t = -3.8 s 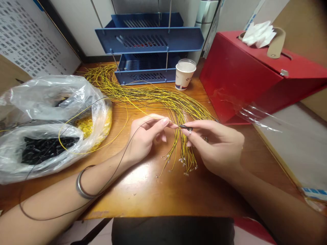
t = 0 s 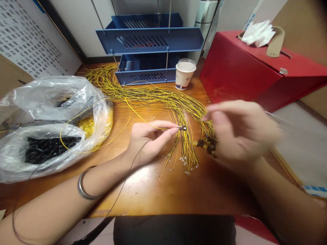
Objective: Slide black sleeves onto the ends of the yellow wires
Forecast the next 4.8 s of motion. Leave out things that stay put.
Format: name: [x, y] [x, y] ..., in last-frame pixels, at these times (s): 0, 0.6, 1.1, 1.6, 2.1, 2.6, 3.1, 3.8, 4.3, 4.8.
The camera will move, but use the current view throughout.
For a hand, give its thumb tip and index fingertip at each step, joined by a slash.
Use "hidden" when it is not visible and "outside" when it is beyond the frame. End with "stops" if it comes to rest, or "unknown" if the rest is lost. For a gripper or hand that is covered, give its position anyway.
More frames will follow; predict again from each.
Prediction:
yellow and black wire pair: [143, 119] [152, 110] [173, 125] [148, 114] [150, 112] [150, 112] [148, 114] [147, 116] stops
black sleeve: [182, 128] [185, 126] [195, 121] [184, 129] [181, 127] [181, 127] [182, 128] stops
left hand: [178, 131]/[180, 129] [176, 125]/[175, 126] [164, 111]/[166, 114] [183, 134]/[180, 129] [181, 129]/[177, 129] [180, 129]/[177, 128] [180, 130]/[178, 131] [179, 130]/[181, 132] [176, 136]/[183, 130] [176, 133]/[179, 132]
right hand: [206, 123]/[201, 109] [187, 130]/[186, 131] [195, 125]/[196, 123] [184, 132]/[185, 129] [184, 130]/[182, 127] [184, 132]/[183, 126] [186, 131]/[185, 129] stops

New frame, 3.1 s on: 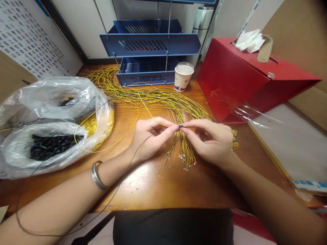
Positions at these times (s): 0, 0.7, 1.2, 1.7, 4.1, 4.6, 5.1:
yellow and black wire pair: [149, 113] [148, 115] [146, 117] [146, 116] [164, 141] [166, 125] [168, 98]
black sleeve: [180, 127] [181, 127] [182, 129] [182, 127] hidden hidden [234, 124]
left hand: [179, 128]/[177, 129] [178, 128]/[180, 130] [175, 134]/[182, 128] [175, 131]/[178, 130] [113, 40]/[102, 52] [154, 119]/[157, 93] [169, 99]/[167, 101]

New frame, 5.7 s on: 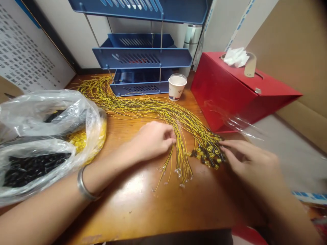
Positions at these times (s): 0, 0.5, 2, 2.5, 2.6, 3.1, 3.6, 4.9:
yellow and black wire pair: [175, 140] [167, 154] [165, 146] [161, 139] [162, 139] [161, 141] [168, 130] [168, 132]
black sleeve: [221, 144] [219, 146] [182, 147] [178, 141] [178, 141] [175, 144] stops
left hand: [175, 140]/[171, 143] [165, 159]/[161, 163] unknown
right hand: [225, 148]/[220, 143] [225, 149]/[222, 145] [190, 152]/[186, 152] [183, 143]/[181, 141] [183, 142]/[181, 141] [180, 148]/[176, 145] [180, 147]/[177, 143] [178, 147]/[173, 141]

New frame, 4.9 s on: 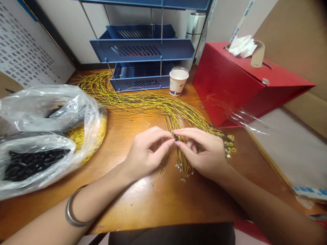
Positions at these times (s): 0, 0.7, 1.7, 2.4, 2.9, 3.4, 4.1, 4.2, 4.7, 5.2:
yellow and black wire pair: [169, 127] [169, 126] [169, 124] [168, 126] [168, 126] [168, 127] [168, 129] [168, 129] [167, 130] [162, 125]
left hand: [173, 142]/[174, 143] [172, 143]/[175, 140] [173, 141]/[172, 135] [174, 145]/[173, 138] [173, 144]/[174, 137] [172, 141]/[174, 140] [172, 146]/[177, 140] [171, 145]/[176, 141] [170, 145]/[172, 144] [173, 146]/[172, 149]
right hand: [179, 142]/[174, 135] [182, 140]/[176, 140] [183, 139]/[175, 133] [182, 139]/[175, 137] [180, 140]/[173, 135] [179, 141]/[173, 135] [179, 144]/[178, 142] [180, 143]/[177, 140] [179, 142]/[174, 141] [178, 143]/[174, 143]

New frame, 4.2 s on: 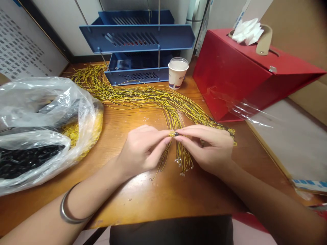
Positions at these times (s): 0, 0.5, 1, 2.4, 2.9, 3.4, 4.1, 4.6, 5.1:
yellow and black wire pair: [166, 122] [165, 124] [160, 119] [152, 123] [151, 124] [151, 125] [150, 124] [146, 120] [144, 120]
black sleeve: [177, 134] [176, 133] [177, 135] [178, 138] [178, 139] [179, 140] [177, 138] [175, 135] [175, 140]
yellow plastic ring: [172, 134] [171, 134] [172, 136] [175, 139] [175, 140] [177, 141] [176, 140] [175, 137] [174, 142]
left hand: [169, 140]/[175, 135] [168, 139]/[171, 139] [171, 140]/[170, 144] [176, 143]/[179, 148] [176, 145]/[180, 151] [177, 146]/[181, 151] [178, 144]/[179, 151] [177, 143]/[175, 141] [182, 148]/[183, 138]
right hand: [179, 137]/[175, 135] [178, 136]/[173, 135] [176, 137]/[173, 138] [177, 137]/[180, 141] [177, 138]/[181, 145] [177, 138]/[181, 147] [176, 135]/[179, 143] [178, 138]/[172, 139] [176, 146]/[183, 140]

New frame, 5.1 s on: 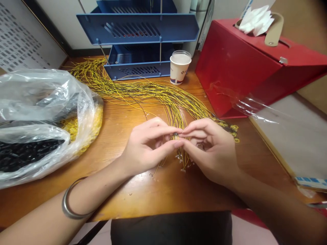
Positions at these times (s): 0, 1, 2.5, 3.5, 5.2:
yellow and black wire pair: [145, 114] [144, 113] [145, 112] [182, 108] [122, 83]
black sleeve: [176, 135] [179, 135] [183, 136] [202, 141] [220, 133]
yellow plastic ring: [175, 137] [178, 138] [179, 136] [197, 144] hidden
left hand: [183, 143]/[185, 133] [184, 145]/[188, 135] [180, 141]/[184, 135] [175, 114]/[181, 109] [120, 63]/[119, 69]
right hand: [178, 141]/[185, 135] [178, 142]/[187, 139] [185, 137]/[181, 135] [204, 146]/[193, 135] [225, 135]/[222, 134]

